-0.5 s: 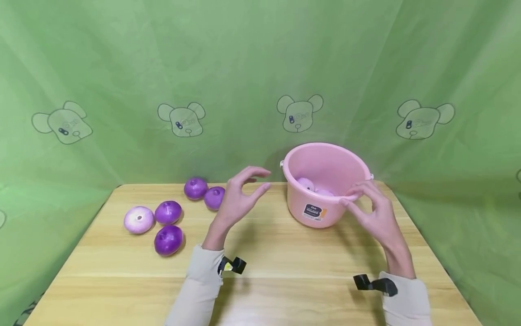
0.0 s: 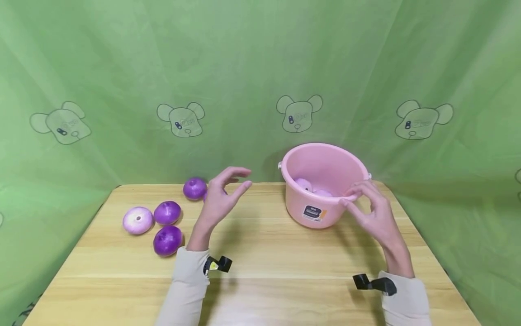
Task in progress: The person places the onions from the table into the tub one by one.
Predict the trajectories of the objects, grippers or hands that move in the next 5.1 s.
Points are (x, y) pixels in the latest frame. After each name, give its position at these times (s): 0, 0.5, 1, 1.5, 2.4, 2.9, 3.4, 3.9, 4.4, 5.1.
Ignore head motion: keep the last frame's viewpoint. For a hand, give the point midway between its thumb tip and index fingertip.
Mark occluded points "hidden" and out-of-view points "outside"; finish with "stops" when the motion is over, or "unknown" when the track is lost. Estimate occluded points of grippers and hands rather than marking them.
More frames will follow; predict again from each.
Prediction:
left hand: (263, 178) (241, 178) (230, 179) (229, 182) (233, 188) (236, 190) (236, 193) (237, 197) stops

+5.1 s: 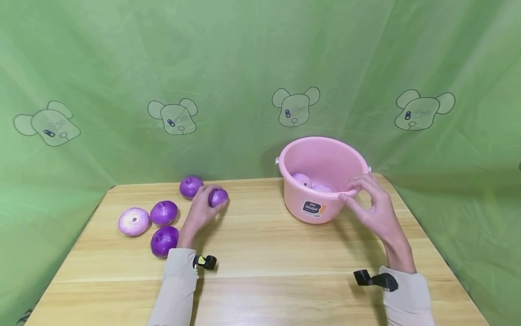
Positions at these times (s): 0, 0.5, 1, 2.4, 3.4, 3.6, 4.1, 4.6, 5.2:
purple onion: (217, 197) (214, 194) (212, 192) (212, 185) (217, 181) (219, 180) (223, 180) (229, 181) (235, 181)
left hand: (236, 195) (233, 191) (232, 190) (232, 182) (236, 178) (239, 179) (242, 178) (249, 179) (255, 179)

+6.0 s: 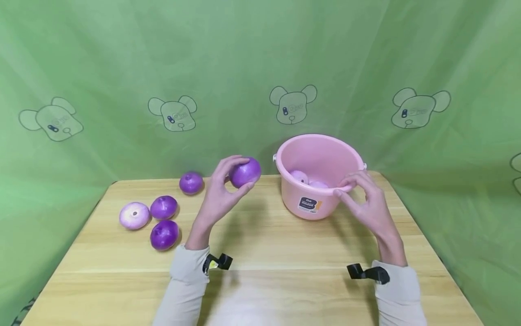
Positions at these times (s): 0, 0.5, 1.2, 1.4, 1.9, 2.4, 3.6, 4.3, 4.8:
purple onion: (245, 172) (257, 169) (274, 167) (281, 168) (291, 163) (301, 160) (325, 185) stops
left hand: (265, 172) (275, 169) (291, 167) (298, 168) (307, 164) (317, 163) (318, 167) (305, 165) (285, 167)

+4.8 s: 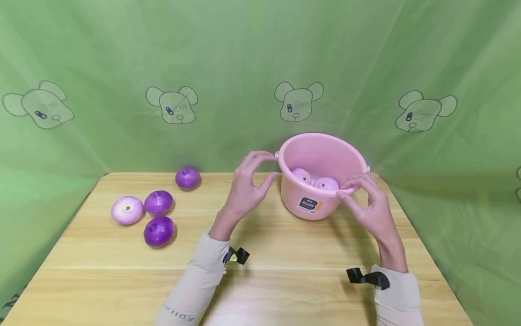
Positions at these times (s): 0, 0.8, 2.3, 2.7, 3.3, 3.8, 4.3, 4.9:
left hand: (288, 167) (263, 164) (230, 163) (220, 164) (209, 164) (211, 168) (209, 170) (210, 172)

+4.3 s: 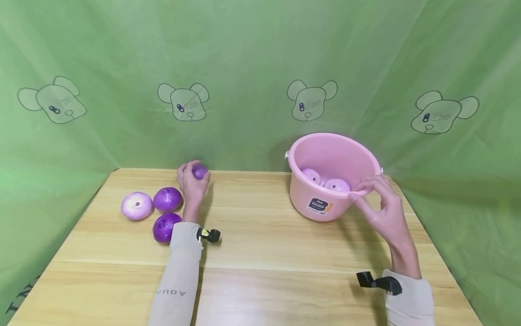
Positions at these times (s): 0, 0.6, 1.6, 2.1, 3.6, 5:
purple onion: (196, 173) (198, 174) (202, 177) (202, 176) (205, 167) (208, 161)
left hand: (218, 168) (219, 171) (223, 175) (223, 175) (226, 165) (230, 159)

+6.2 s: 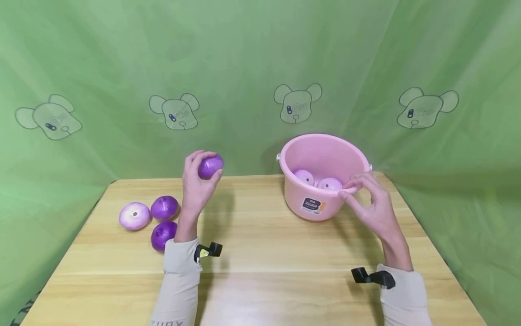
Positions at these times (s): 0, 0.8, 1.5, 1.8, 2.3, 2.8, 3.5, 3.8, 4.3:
purple onion: (210, 167) (215, 166) (222, 165) (228, 165) (238, 167) (250, 166) (265, 162) (271, 160) (287, 157)
left hand: (231, 163) (236, 163) (243, 163) (250, 163) (261, 166) (271, 167) (287, 163) (294, 162) (308, 161)

